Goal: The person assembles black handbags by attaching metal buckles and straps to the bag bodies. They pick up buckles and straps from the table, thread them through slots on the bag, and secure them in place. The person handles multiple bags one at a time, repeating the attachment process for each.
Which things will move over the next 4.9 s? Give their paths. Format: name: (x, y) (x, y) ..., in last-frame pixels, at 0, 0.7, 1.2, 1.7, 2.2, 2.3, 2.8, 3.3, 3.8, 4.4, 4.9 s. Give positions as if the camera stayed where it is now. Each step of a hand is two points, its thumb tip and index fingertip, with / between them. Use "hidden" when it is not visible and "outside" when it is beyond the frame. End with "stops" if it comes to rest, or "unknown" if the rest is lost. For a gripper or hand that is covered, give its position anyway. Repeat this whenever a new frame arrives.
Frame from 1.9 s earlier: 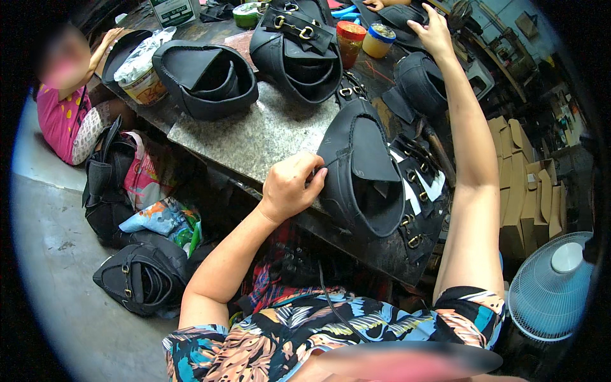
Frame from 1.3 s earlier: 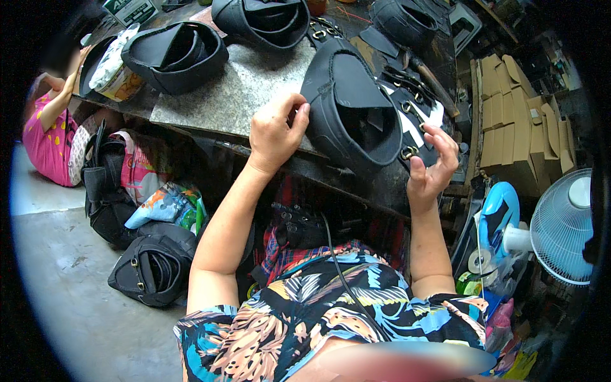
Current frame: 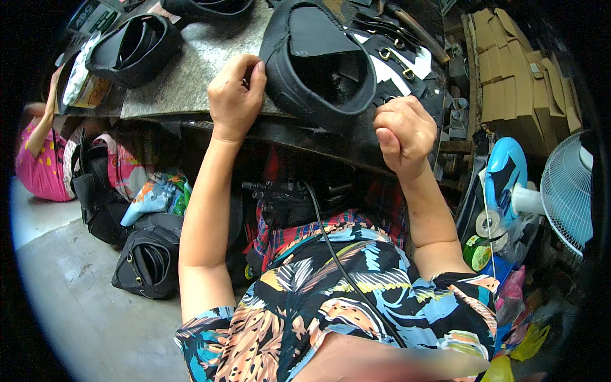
black leather shoe-shaped body: (317, 63) (317, 63) (317, 63) (318, 65) (329, 69) (328, 68) (328, 67) (328, 66) (320, 67) (312, 67) (312, 67)
right hand: (368, 123)/(377, 123) (360, 136)/(372, 129) (361, 131)/(373, 113) (351, 146)/(367, 128) (362, 148)/(376, 134) (362, 149)/(377, 135) (360, 151)/(375, 136) (359, 151)/(374, 136) (356, 152)/(360, 125) (437, 82)/(439, 67) (419, 74)/(418, 63)

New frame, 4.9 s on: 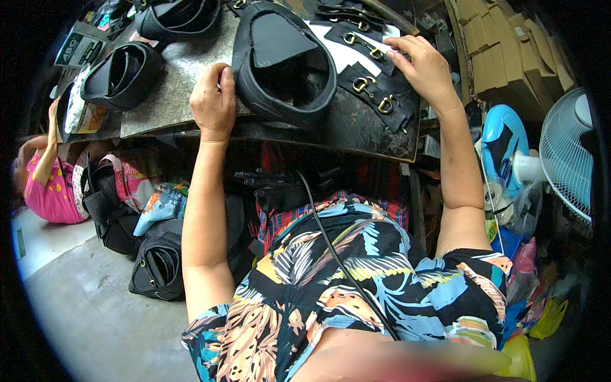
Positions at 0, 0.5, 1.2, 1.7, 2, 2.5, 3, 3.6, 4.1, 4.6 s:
black leather shoe-shaped body: (283, 63) (283, 63) (282, 61) (284, 28) outside outside stops
black leather shoe-shaped body: (179, 18) (179, 18) (179, 18) (179, 18) (179, 18) (179, 18) (179, 18) (177, 8) (227, 64) (241, 69)
bunch of black straps with gold buckles: outside outside outside outside hidden hidden hidden hidden (197, 68) (191, 71)
left hand: (228, 68)/(227, 67) (228, 67)/(228, 67) (236, 70)/(234, 68) (237, 68)/(235, 66) (240, 67)/(238, 65) (245, 67)/(243, 67) (245, 66)/(242, 64) (203, 13)/(208, 9) (271, 120)/(276, 97) (251, 107)/(247, 88)
right hand: (391, 51)/(389, 41) (409, 69)/(407, 59) (328, 127)/(327, 95) (336, 100)/(350, 67) (301, 15)/outside (306, 91)/(276, 53) (311, 132)/(292, 110) (307, 131)/(290, 110) (320, 101)/(325, 52) (312, 122)/(298, 87)

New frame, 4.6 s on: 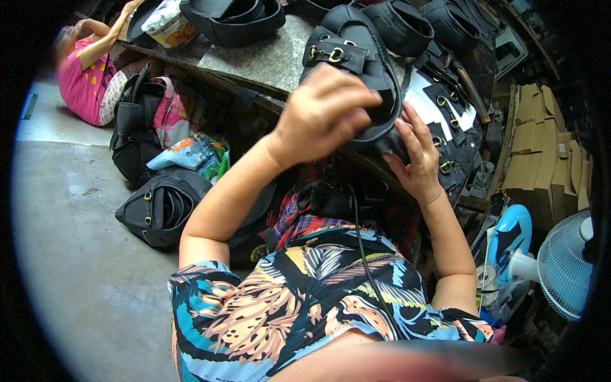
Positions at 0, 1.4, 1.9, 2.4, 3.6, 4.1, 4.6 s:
black leather shoe-shaped body: (353, 76) (380, 114) stops
bunch of black straps with gold buckles: (335, 53) (314, 46) (309, 46) (313, 43) (312, 52) stops
black strap with gold buckle: hidden (313, 41) (313, 43) (316, 42) (340, 61) (336, 60) (363, 30)
left hand: (361, 113)/(369, 97) (299, 55)/(294, 27) (305, 59)/(300, 25) (304, 57)/(297, 22) (307, 64)/(304, 31) (309, 65)/(304, 29) (301, 43)/(293, 35)
right hand: (383, 152)/(395, 119) (400, 199)/(415, 179) (352, 48)/(344, 39) (347, 27)/(324, 10) (381, 52)/(366, 53) (348, 52)/(348, 47) (375, 47)/(372, 35)

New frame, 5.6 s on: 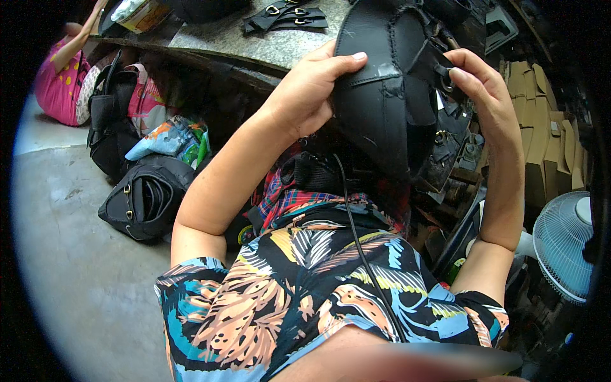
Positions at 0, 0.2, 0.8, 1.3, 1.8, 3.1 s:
black leather shoe-shaped body: (384, 84) (392, 93) (398, 103) (397, 104) (396, 102) (391, 108)
black strap with gold buckle: (437, 65) (437, 78) (431, 100) (429, 103) (423, 103) (411, 110)
left hand: (362, 55)/(370, 47) (383, 64)/(389, 55) (390, 71)/(395, 68) (391, 73)/(395, 68) (386, 74)/(391, 67) (388, 83)/(388, 69)
right hand: (450, 70)/(437, 66) (443, 77)/(432, 77) (418, 83)/(425, 100) (413, 85)/(423, 101) (409, 86)/(419, 100) (397, 91)/(415, 100)

